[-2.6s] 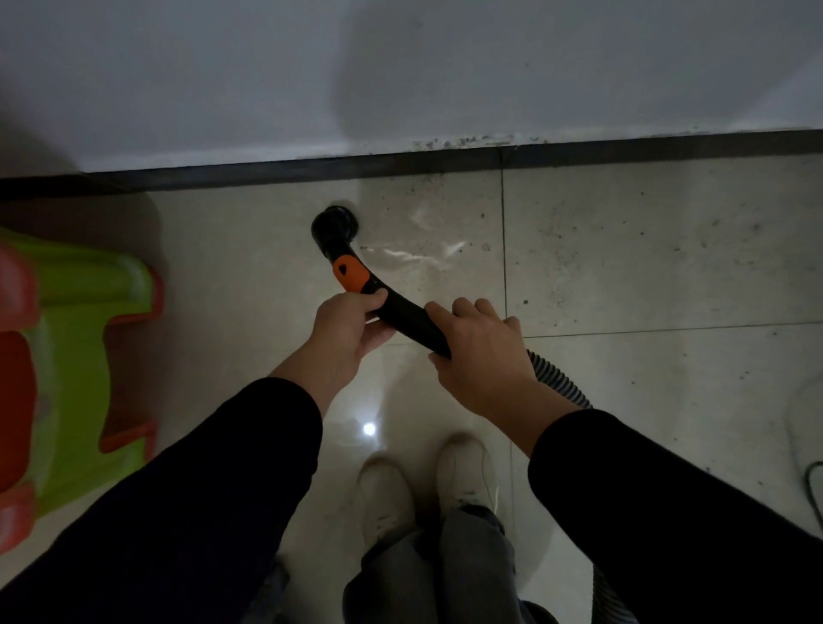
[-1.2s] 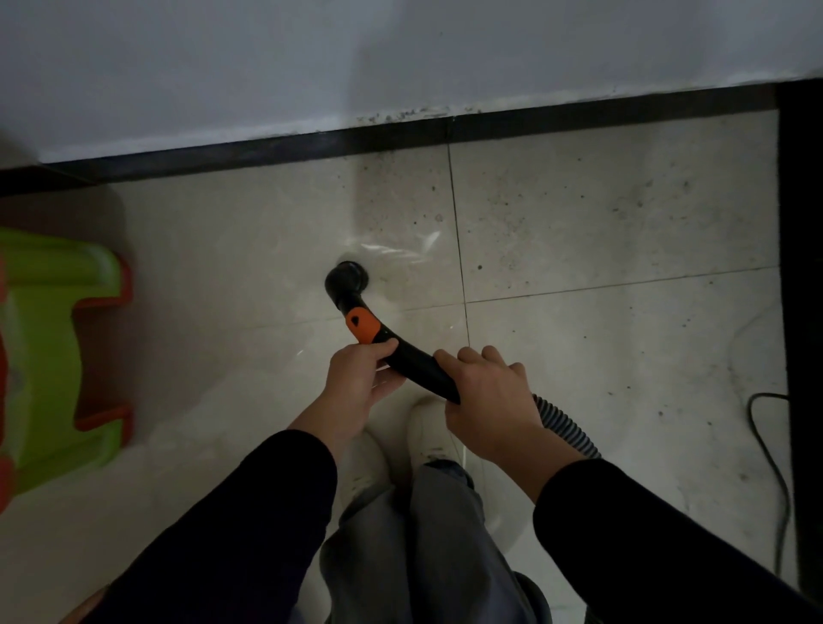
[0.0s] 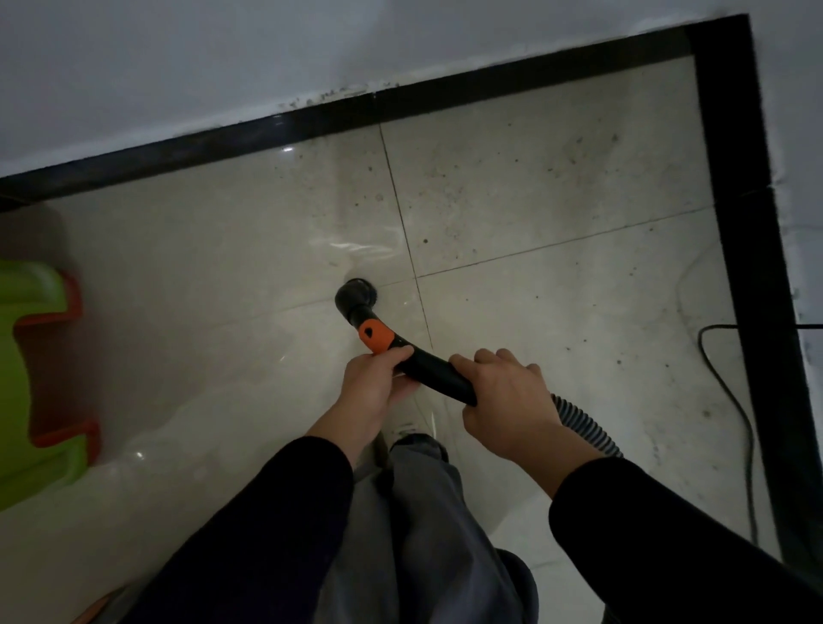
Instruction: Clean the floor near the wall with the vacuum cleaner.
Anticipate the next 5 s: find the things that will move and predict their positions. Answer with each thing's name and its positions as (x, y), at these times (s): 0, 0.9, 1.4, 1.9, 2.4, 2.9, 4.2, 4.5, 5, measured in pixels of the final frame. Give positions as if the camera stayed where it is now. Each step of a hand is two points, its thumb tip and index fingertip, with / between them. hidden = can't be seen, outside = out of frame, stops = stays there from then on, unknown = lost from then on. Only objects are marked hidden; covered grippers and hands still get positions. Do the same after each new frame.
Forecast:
black and orange vacuum wand with brush nozzle and hose: (422, 367) (455, 366) (421, 338) (383, 325) (371, 301) (407, 302) (390, 290) (366, 284) (339, 263)
left hand: (409, 349)/(406, 353) (444, 348)/(439, 352) (409, 322)/(406, 326) (369, 308)/(366, 315) (358, 285)/(354, 291) (392, 285)/(388, 291) (377, 274)/(372, 279) (353, 268)/(353, 272) (325, 249)/(330, 253)
right hand: (467, 394)/(449, 357) (500, 398)/(483, 362) (466, 363)/(448, 328) (429, 346)/(409, 308) (412, 323)/(396, 287) (443, 328)/(431, 289) (431, 311)/(415, 275) (408, 304)/(392, 267) (378, 284)/(365, 247)

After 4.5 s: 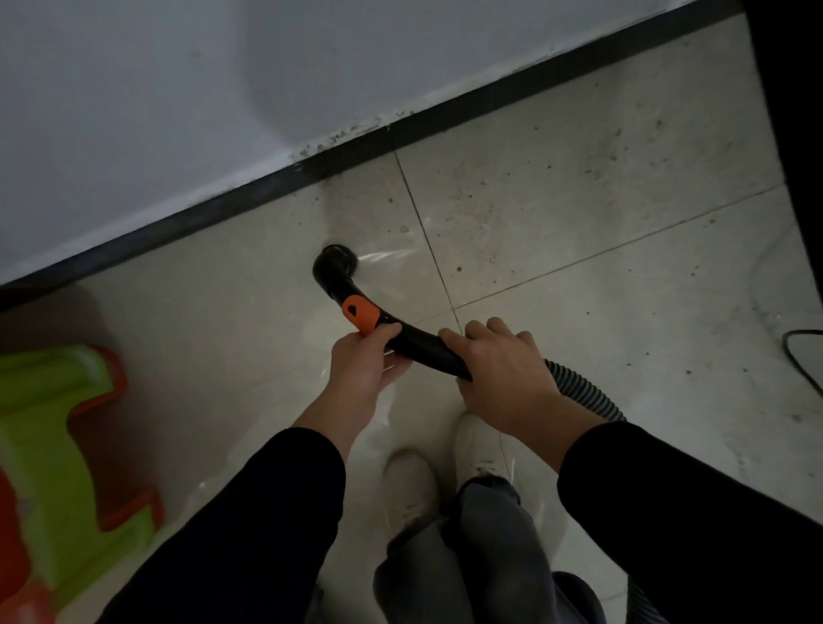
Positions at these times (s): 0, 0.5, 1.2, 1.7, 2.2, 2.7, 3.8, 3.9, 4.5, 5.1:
black and orange vacuum wand with brush nozzle and hose: (411, 344) (379, 325) (350, 297) (351, 283) (370, 275) (393, 268) (411, 303) (417, 304) (452, 315) (478, 319)
left hand: (395, 328)/(394, 329) (363, 310)/(368, 313) (334, 284)/(338, 286) (337, 265)/(338, 270) (356, 255)/(358, 263) (378, 247)/(379, 256) (395, 281)/(396, 291) (402, 281)/(401, 291) (438, 291)/(435, 300) (464, 294)/(460, 302)
right hand: (460, 364)/(438, 323) (424, 344)/(405, 304) (397, 317)/(378, 280) (398, 301)/(379, 265) (417, 297)/(400, 259) (441, 289)/(422, 249) (457, 329)/(438, 288) (462, 330)/(444, 288) (498, 346)/(481, 300) (526, 350)/(510, 303)

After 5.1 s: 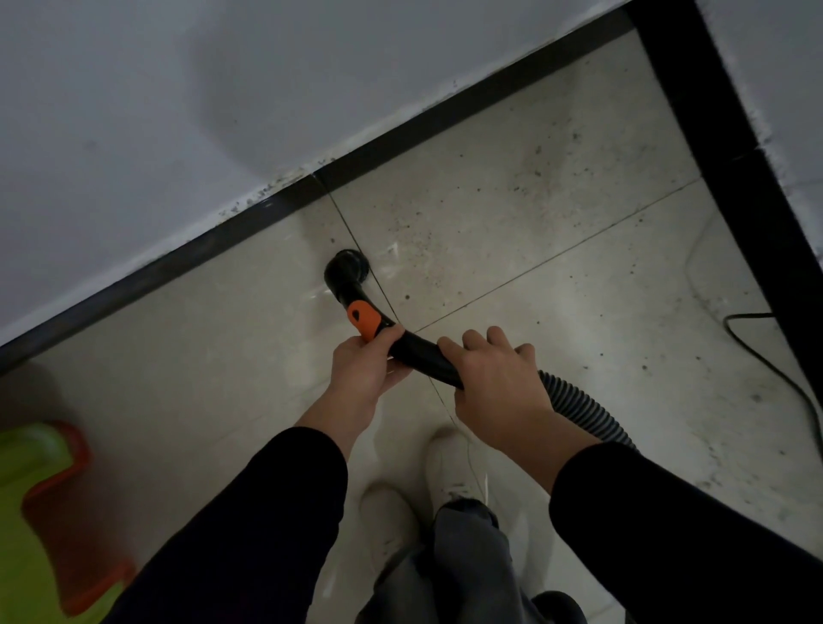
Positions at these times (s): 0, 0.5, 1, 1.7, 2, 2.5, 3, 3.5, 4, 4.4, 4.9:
black and orange vacuum wand with brush nozzle and hose: (413, 350) (390, 324) (365, 310) (398, 299) (413, 336) (448, 390) (482, 431) (548, 466) (572, 456) (549, 426) (515, 436)
left hand: (398, 328)/(397, 334) (376, 301)/(374, 310) (349, 288)/(350, 296) (383, 275)/(382, 282) (398, 311)/(394, 319) (436, 364)/(430, 370) (471, 403)/(458, 408) (539, 434)/(520, 439) (571, 432)/(551, 436) (547, 411)/(542, 414) (517, 428)/(507, 423)
right hand: (459, 376)/(440, 332) (435, 346)/(415, 306) (409, 333)/(390, 291) (441, 325)/(424, 284) (455, 364)/(439, 319) (494, 423)/(479, 373) (531, 472)/(514, 422) (601, 519)/(583, 465) (621, 508)/(608, 463) (595, 493)/(585, 456) (551, 501)/(548, 466)

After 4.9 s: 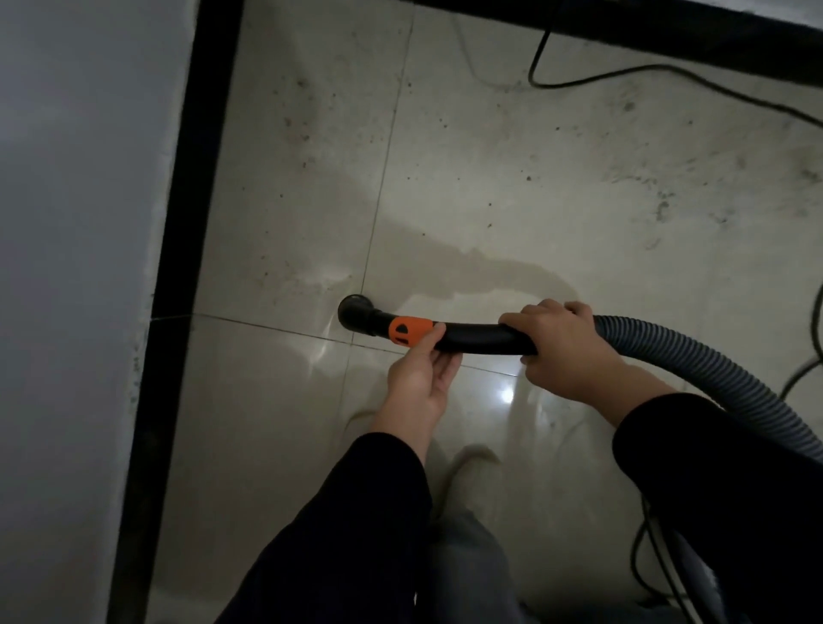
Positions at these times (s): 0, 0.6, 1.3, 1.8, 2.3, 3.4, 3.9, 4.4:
black and orange vacuum wand with brush nozzle and hose: (459, 338) (471, 317) (465, 277) (461, 269) (445, 277) (419, 293) (429, 272) (454, 254)
left hand: (453, 331)/(446, 335) (465, 310)/(458, 316) (460, 272)/(449, 284) (455, 264)/(444, 270) (438, 274)/(426, 278) (412, 288)/(405, 299) (424, 267)/(415, 273) (448, 249)/(439, 251)
right hand: (526, 353)/(503, 332) (522, 327)/(504, 310) (519, 278)/(502, 277) (519, 268)/(499, 268) (499, 275)/(481, 274) (472, 281)/(456, 291) (485, 265)/(465, 268) (510, 258)/(490, 257)

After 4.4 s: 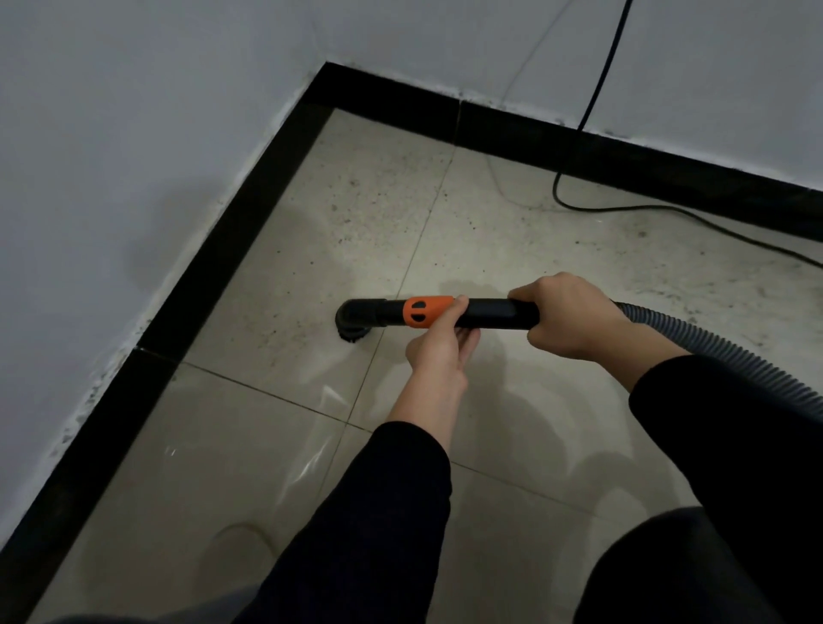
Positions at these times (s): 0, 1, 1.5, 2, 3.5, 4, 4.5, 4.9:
black and orange vacuum wand with brush nozzle and hose: (480, 313) (438, 315) (418, 318) (398, 327) (405, 308) (442, 300) (413, 295) (388, 294)
left hand: (474, 304)/(462, 312) (428, 307)/(419, 315) (408, 312)/(400, 322) (388, 321)/(378, 333) (394, 301)/(387, 308) (433, 293)/(422, 299) (402, 286)/(395, 292) (377, 284)/(368, 291)
right hand: (541, 321)/(519, 318) (486, 329)/(476, 317) (466, 330)/(455, 321) (449, 334)/(433, 325) (449, 321)/(439, 304) (492, 314)/(477, 301) (455, 313)/(448, 300) (428, 312)/(423, 297)

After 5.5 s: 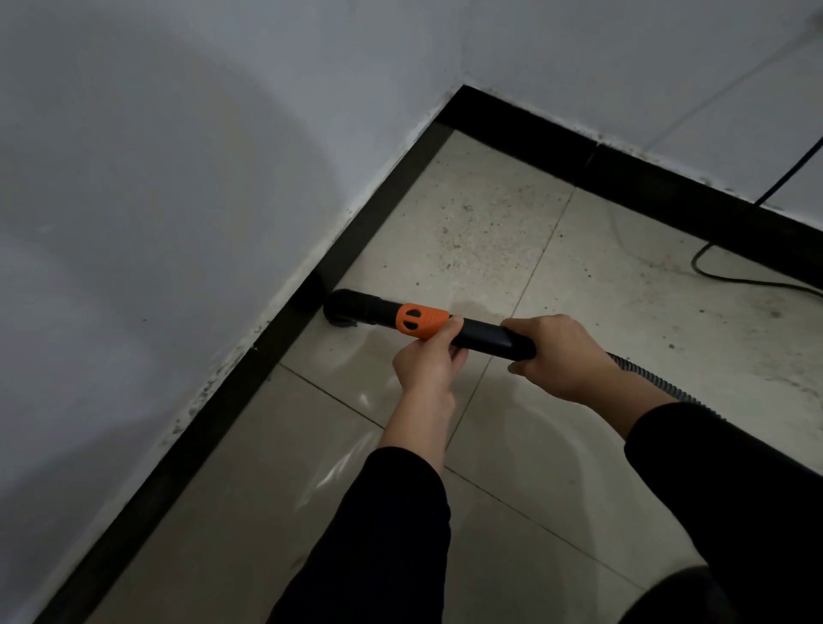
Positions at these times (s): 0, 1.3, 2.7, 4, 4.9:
black and orange vacuum wand with brush nozzle and hose: (475, 336) (459, 352) (498, 361) (697, 431) (732, 429)
left hand: (463, 323)/(453, 329) (446, 343)/(437, 351) (489, 352)/(478, 360) (693, 416)/(675, 423) (732, 413)/(709, 415)
right hand: (509, 363)/(505, 345) (500, 374)/(490, 356) (542, 385)/(529, 365) (743, 465)/(734, 454) (787, 472)/(772, 456)

